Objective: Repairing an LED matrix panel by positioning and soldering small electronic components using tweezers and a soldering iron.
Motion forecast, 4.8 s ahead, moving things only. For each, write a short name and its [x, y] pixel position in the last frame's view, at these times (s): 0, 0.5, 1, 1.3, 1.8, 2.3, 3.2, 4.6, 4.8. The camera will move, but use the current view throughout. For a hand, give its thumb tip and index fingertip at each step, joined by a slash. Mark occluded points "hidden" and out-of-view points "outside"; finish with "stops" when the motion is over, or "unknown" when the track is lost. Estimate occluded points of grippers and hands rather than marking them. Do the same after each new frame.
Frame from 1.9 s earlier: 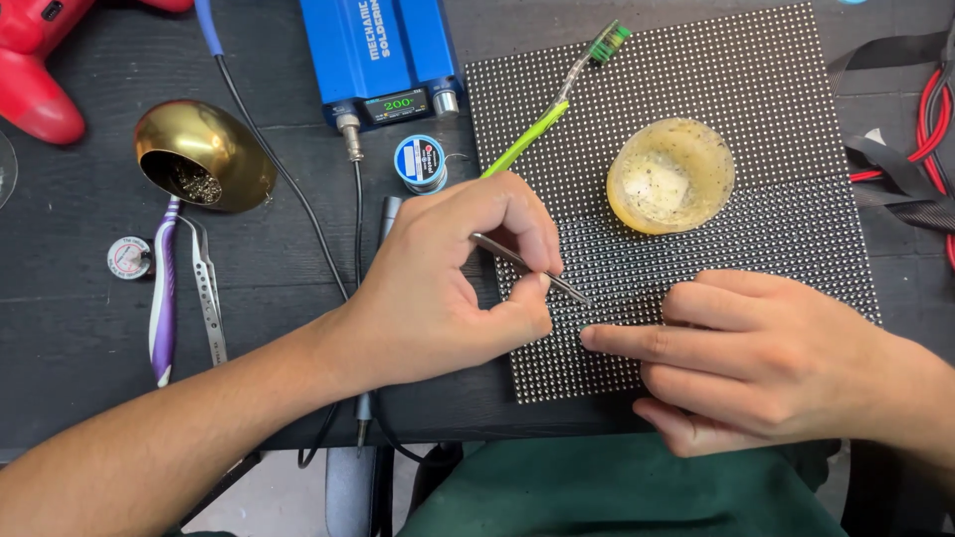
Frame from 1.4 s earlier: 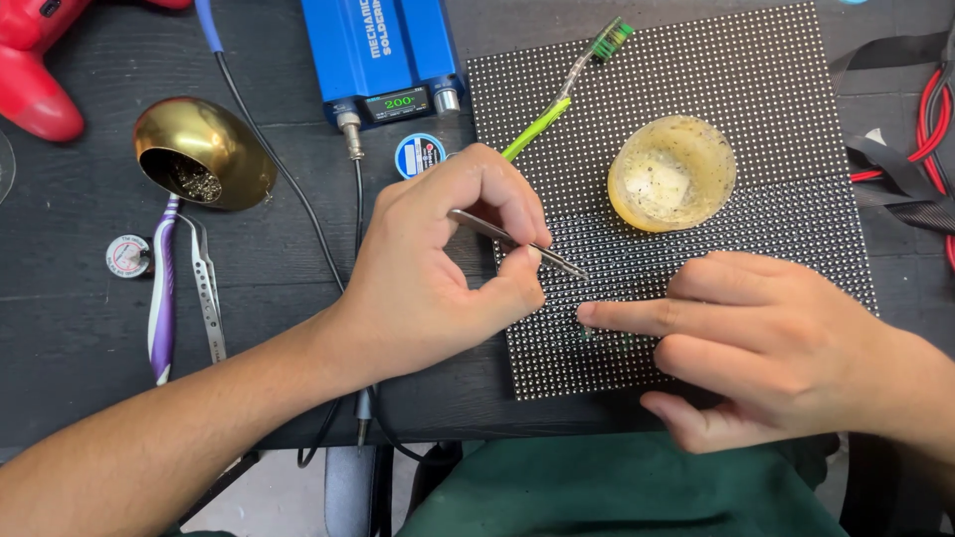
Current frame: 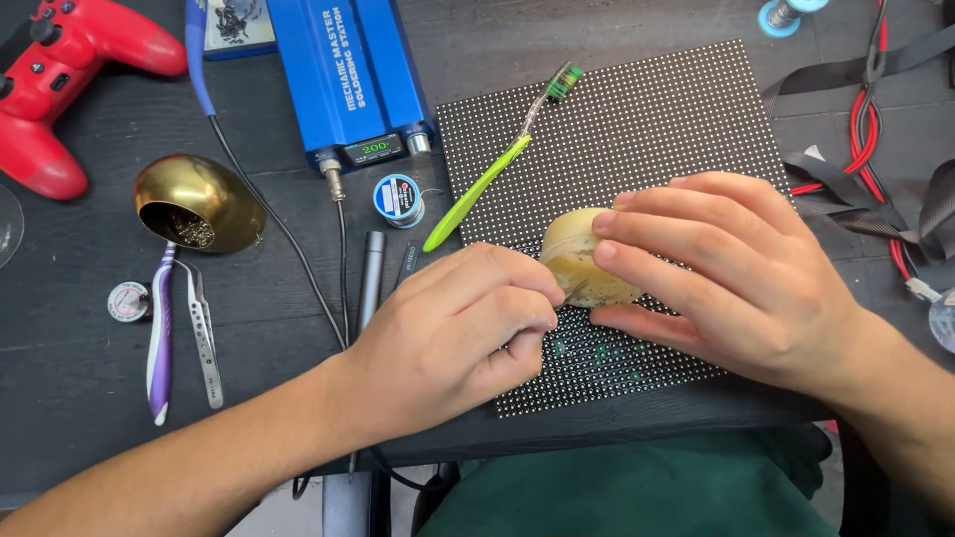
straight metal tweezers: hidden hidden hidden hidden [563, 290] [497, 281] [504, 292] [473, 250] [485, 274]
yellow flux cup: [591, 257] [590, 256] [591, 256] [591, 256] [593, 254] [611, 216] [594, 199] stops
left hand: [537, 306]/[536, 323] [543, 311]/[541, 325] [545, 312]/[544, 323] [544, 311]/[540, 325] [539, 306]/[527, 315] [502, 288]/[481, 269] [510, 313]/[507, 275] [480, 255]/[464, 227] [492, 281]/[482, 257]
right hand: [593, 308]/[601, 251] [592, 310]/[598, 257] [594, 311]/[597, 256] [595, 313]/[599, 255] [596, 313]/[600, 250] [606, 272]/[632, 176] [612, 388]/[593, 369] [601, 352]/[583, 340] [609, 343]/[598, 333]

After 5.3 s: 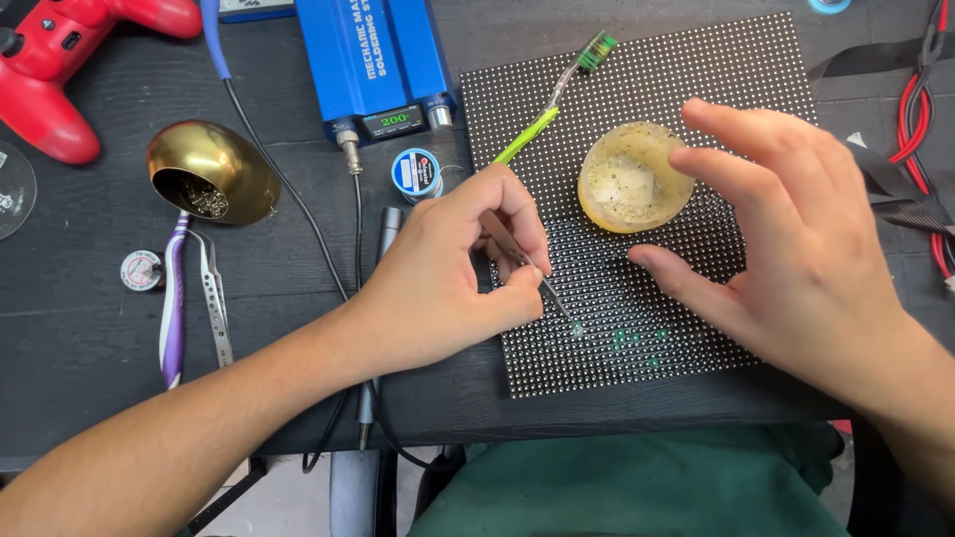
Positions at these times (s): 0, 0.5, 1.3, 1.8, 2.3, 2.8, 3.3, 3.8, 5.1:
straight metal tweezers: [527, 264] [535, 274] [537, 278] [536, 282] [534, 281] [534, 281] [520, 260] [506, 243] [439, 269]
left hand: [531, 280]/[530, 253] [538, 286]/[545, 266] [539, 291]/[543, 271] [538, 296]/[542, 281] [538, 293]/[545, 280] [537, 298]/[540, 277] [527, 272]/[530, 255] [514, 255]/[512, 235] [498, 223]/[467, 229]
right hand: [639, 248]/[688, 158] [634, 252]/[677, 151] [634, 252]/[675, 153] [636, 253]/[671, 158] [654, 256]/[667, 220] [650, 364]/[629, 336] [634, 352]/[587, 330] [644, 335]/[593, 324] [800, 386]/[848, 312]

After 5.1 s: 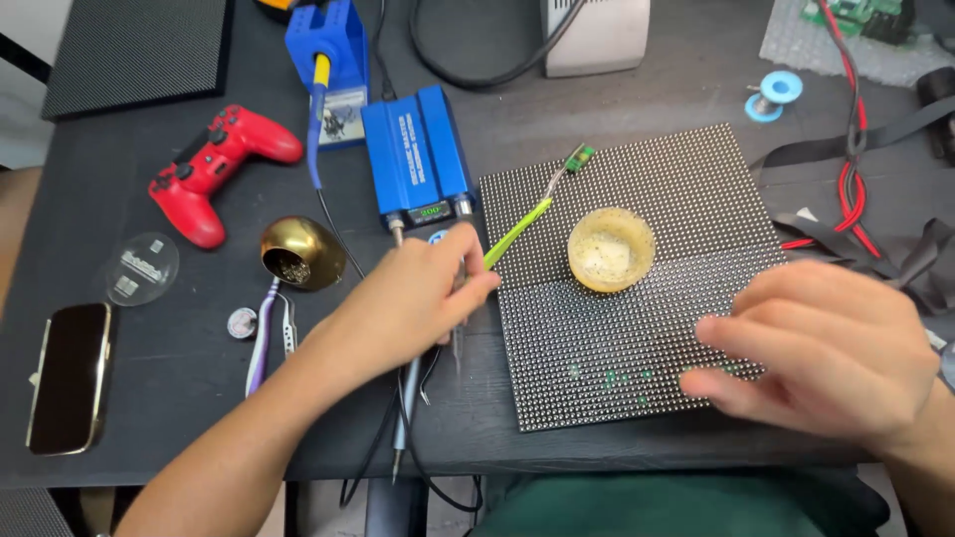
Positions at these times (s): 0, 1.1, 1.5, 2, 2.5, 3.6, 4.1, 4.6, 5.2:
blue spool of solder wire: [439, 237] [748, 484] [766, 498] [744, 479] [774, 443] [740, 415] [683, 375] [686, 375] [687, 391]
blue and yellow soldering iron: [318, 98] [318, 98] [318, 98] [318, 98] [318, 98] [287, 325] [475, 399] [495, 435] [510, 447]
left hand: [495, 281]/[472, 285] [739, 499]/[720, 465] [600, 515]/[588, 532] [596, 514]/[588, 536] [618, 423]/[599, 456] [316, 386]/[343, 347] [432, 434]/[426, 416] [444, 446]/[429, 424] [472, 466]/[452, 453]
right hand: [687, 379]/[710, 325] outside/[650, 393] [782, 518]/[706, 452] [756, 503]/[699, 437] [726, 475]/[703, 405] [694, 433]/[706, 383] [640, 353]/[643, 346] [635, 354]/[671, 348] [636, 372]/[673, 368]

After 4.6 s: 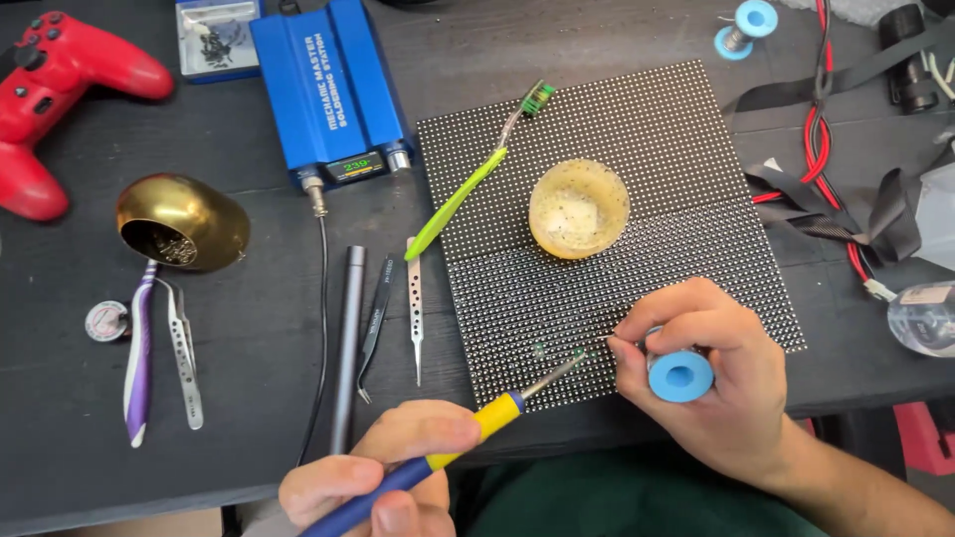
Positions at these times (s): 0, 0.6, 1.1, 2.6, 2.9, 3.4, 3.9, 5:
blue spool of solder wire: [679, 371] [680, 389] [677, 387] [627, 309] stops
blue and yellow soldering iron: [451, 443] [470, 452] [462, 453] [159, 388] [192, 376] [170, 375] [228, 353] [194, 357]
brass soldering tip cleaner: [182, 222] [182, 222] [182, 222] [182, 222] [182, 222] [223, 272] [228, 263] [236, 258]
left hand: [389, 495]/[367, 476] [429, 516]/[401, 496] [407, 519]/[393, 500] outside [23, 483]/[51, 442] outside/[10, 468] [91, 455]/[132, 424] [31, 462]/[103, 406]
right hand: [614, 344]/[662, 341] [615, 366]/[664, 364] [608, 362]/[636, 360] [532, 440]/[382, 303] [261, 340]/[81, 307] [243, 290]/[123, 288] [250, 294]/[140, 281] [259, 293]/[139, 279]

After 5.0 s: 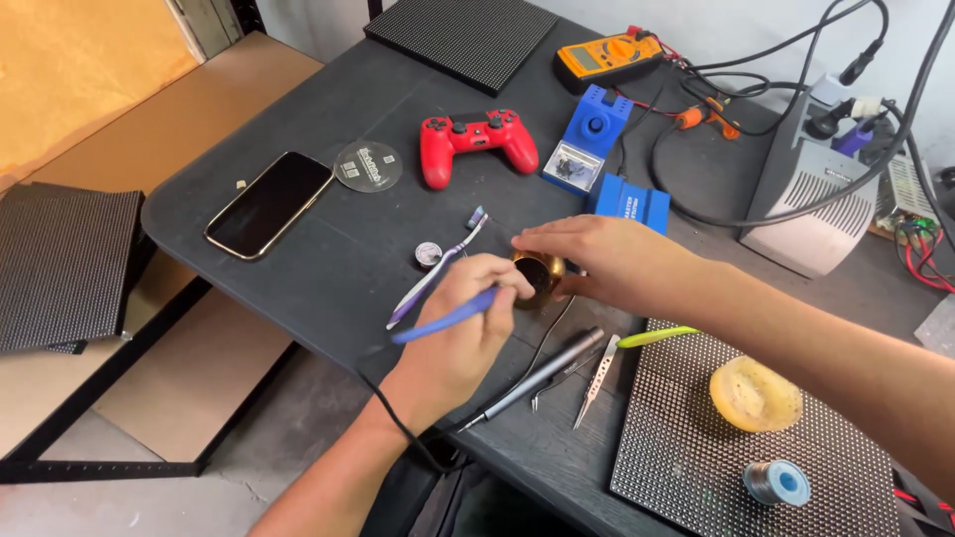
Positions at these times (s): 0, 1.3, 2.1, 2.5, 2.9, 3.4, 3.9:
blue spool of solder wire: [777, 483] [777, 483] [777, 483] [777, 483] [777, 483] [734, 508] [732, 524]
blue and yellow soldering iron: [479, 304] [499, 293] [509, 394] [708, 505] [679, 458] [661, 463] [663, 465]
left hand: [507, 288]/[525, 290] [529, 295]/[534, 281] [481, 431]/[478, 396] [684, 536]/[689, 492] [647, 484]/[653, 457] [634, 495]/[642, 467] [637, 497]/[650, 470]
right hand: [559, 297]/[518, 247] [565, 296]/[521, 245] [595, 301]/[572, 223] outside/[947, 501] [790, 513]/[841, 442] [742, 489]/[750, 465] [723, 484]/[761, 470]

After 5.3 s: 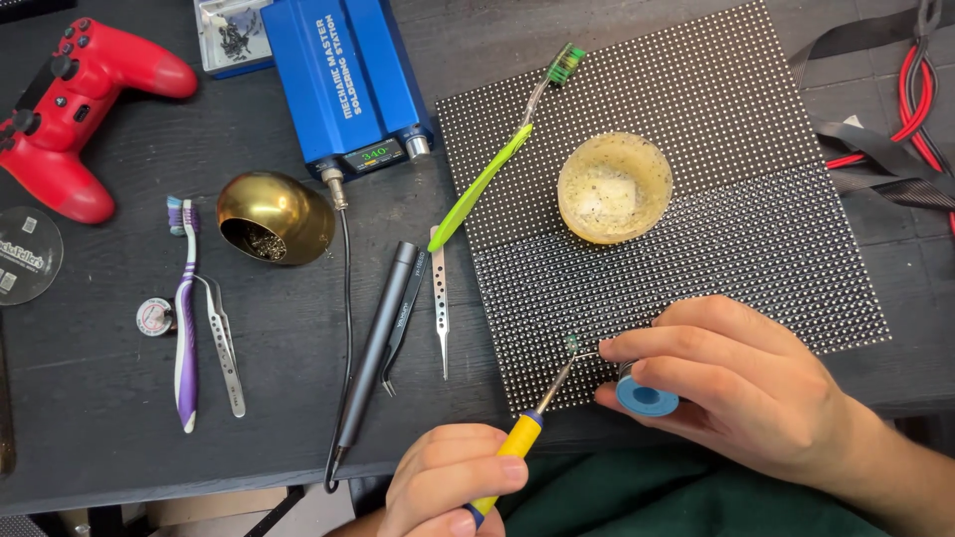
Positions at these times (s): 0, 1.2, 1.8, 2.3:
blue spool of solder wire: [646, 392] [663, 389] [670, 392] [670, 394]
blue and yellow soldering iron: [503, 462] [508, 468] [521, 469] [525, 470]
left hand: [488, 526]/[464, 516] [489, 521]/[470, 516] [488, 532]/[487, 518] [495, 533]/[490, 522]
right hand: [609, 402]/[641, 369] [614, 375]/[659, 395] [622, 371]/[680, 398] [622, 373]/[678, 399]

